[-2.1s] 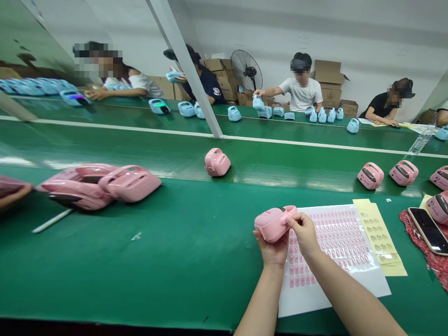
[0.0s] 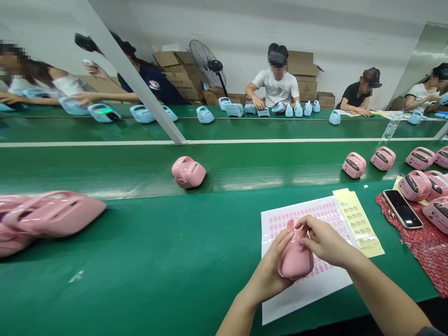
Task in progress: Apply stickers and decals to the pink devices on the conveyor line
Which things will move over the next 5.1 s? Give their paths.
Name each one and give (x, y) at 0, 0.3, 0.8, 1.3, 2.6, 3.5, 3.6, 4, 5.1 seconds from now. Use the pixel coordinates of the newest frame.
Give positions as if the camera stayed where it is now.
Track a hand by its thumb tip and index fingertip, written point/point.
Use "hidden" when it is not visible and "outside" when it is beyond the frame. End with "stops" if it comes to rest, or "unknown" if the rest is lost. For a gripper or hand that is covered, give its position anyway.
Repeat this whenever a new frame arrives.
pink mini speaker with handle: (295, 254) (294, 253) (308, 256) (304, 247) (300, 251) (298, 251) (298, 250) (308, 262) (307, 240)
left hand: (299, 275)/(292, 234) (295, 276)/(290, 237) (306, 287)/(303, 246) (297, 264)/(305, 245) (295, 264)/(311, 254) (293, 263)/(309, 253) (294, 262)/(308, 252) (314, 278)/(305, 255) (304, 264)/(290, 230)
right hand: (305, 240)/(294, 232) (299, 241)/(297, 222) (307, 224)/(303, 214) (313, 252)/(319, 250) (318, 252)/(330, 255) (314, 249)/(327, 254) (313, 247)/(326, 250) (315, 225)/(315, 220) (312, 214)/(316, 219)

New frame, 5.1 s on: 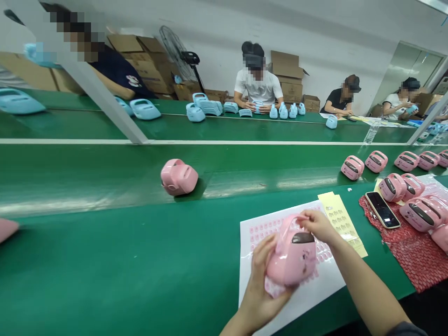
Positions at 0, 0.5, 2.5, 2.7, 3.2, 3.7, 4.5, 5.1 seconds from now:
pink mini speaker with handle: (291, 254) (313, 170) (325, 169) (325, 169) (325, 169) (325, 169) (325, 169) (322, 176)
white sheet of pink stickers: (293, 267) (293, 259) (276, 295) (273, 292) (278, 295) (286, 293) (284, 267) (280, 254)
left hand: (288, 278)/(273, 243) (263, 267)/(254, 245) (295, 272)/(292, 246) (288, 258)/(282, 257) (276, 260)/(278, 250) (256, 257)/(263, 251) (251, 229)/(245, 229) (235, 221)/(231, 219)
right hand: (297, 222)/(301, 227) (320, 166)/(317, 163) unknown

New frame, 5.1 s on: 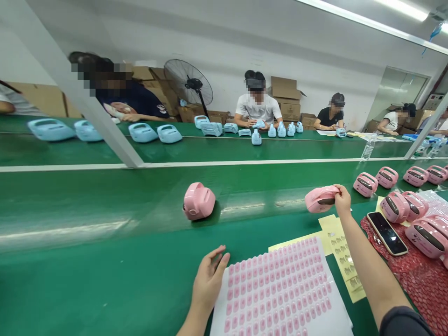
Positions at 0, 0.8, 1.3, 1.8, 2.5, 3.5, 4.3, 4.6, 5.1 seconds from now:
pink mini speaker with handle: (321, 199) (257, 279) (264, 278) (265, 282) (263, 287) (270, 293) (270, 284) (268, 283) (266, 286)
white sheet of pink stickers: (277, 295) (274, 333) stops
left hand: (228, 254)/(224, 250) (242, 277)/(262, 260) (243, 278)/(266, 261) (256, 281)/(266, 257) (263, 288)/(261, 255) (274, 296)/(262, 259) (273, 289)/(261, 257) (270, 287)/(264, 258) (263, 281)/(274, 257)
right hand: (335, 193)/(331, 188) (336, 242)/(333, 265) (329, 251)/(329, 272) (289, 271)/(290, 273) (295, 268)/(301, 270) (302, 275)/(312, 272) (301, 267)/(310, 267) (298, 268)/(307, 262) (296, 271)/(298, 272)

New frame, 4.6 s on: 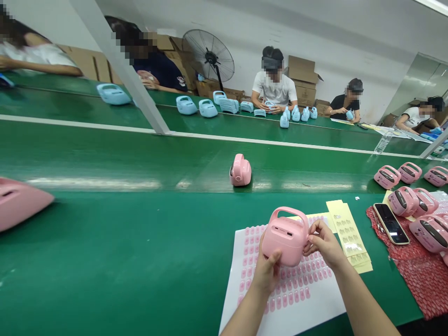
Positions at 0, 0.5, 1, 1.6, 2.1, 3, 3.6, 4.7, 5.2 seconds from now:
pink mini speaker with handle: (286, 238) (285, 239) (284, 238) (285, 239) (286, 238) (288, 246) (289, 246) (316, 167) (326, 167)
pink mini speaker with handle: (241, 170) (241, 170) (241, 170) (241, 170) (241, 170) (241, 170) (241, 170) (241, 170) (230, 153)
left hand: (279, 248)/(274, 226) (273, 242)/(282, 228) (269, 235)/(282, 228) (268, 237)/(283, 228) (267, 237)/(282, 228) (272, 244)/(289, 228) (276, 242)/(293, 233) (292, 244)/(300, 247) (293, 247)/(300, 248)
right hand: (305, 237)/(312, 234) (304, 238)/(305, 240) (297, 229)/(299, 234) (293, 231)/(297, 235) (294, 230)/(295, 235) (284, 247)/(289, 211) (291, 229)/(293, 212) (325, 170)/(325, 167) (256, 173)/(258, 172)

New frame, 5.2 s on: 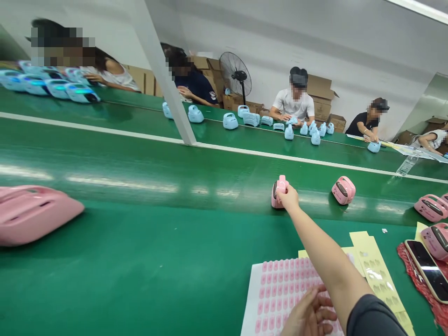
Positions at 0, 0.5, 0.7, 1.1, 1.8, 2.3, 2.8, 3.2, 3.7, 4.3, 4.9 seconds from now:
pink mini speaker with handle: (280, 193) (310, 288) (318, 295) (319, 293) (318, 294) (317, 295) (324, 302) (323, 304) (326, 312) (310, 300) (306, 287)
yellow label sheet: (379, 277) (379, 277) (379, 277) (377, 275) (382, 275) (382, 283) (396, 289) (396, 289) (396, 289) (379, 279) (398, 291)
left hand: (318, 288)/(325, 289) (290, 309)/(293, 267) (295, 303)/(301, 278) (290, 277)/(298, 256) (291, 276)/(296, 254) (288, 282)/(296, 256) (300, 294)/(294, 256) (302, 295)/(291, 257) unknown

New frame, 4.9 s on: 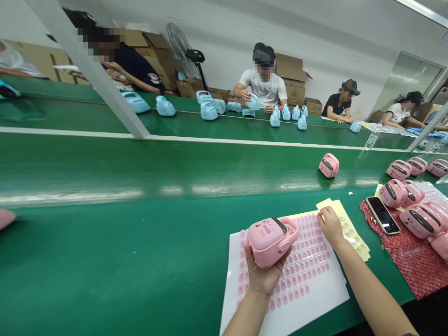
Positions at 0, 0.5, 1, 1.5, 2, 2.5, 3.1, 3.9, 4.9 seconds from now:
pink mini speaker with handle: (271, 241) (272, 242) (271, 243) (271, 245) (272, 242) (293, 246) (296, 247) stops
left hand: (247, 244)/(267, 226) (250, 244)/(270, 224) (251, 244)/(269, 228) (254, 247)/(273, 227) (253, 247)/(264, 227) (301, 264)/(282, 229) (301, 265)/(288, 231) stops
right hand: (318, 215)/(315, 217) (281, 244)/(285, 249) (283, 243)/(285, 249) (282, 243)/(292, 221) (312, 213)/(307, 207) (309, 222)/(309, 225) (297, 240)/(299, 242) (302, 242)/(298, 242) (293, 230)/(294, 242)

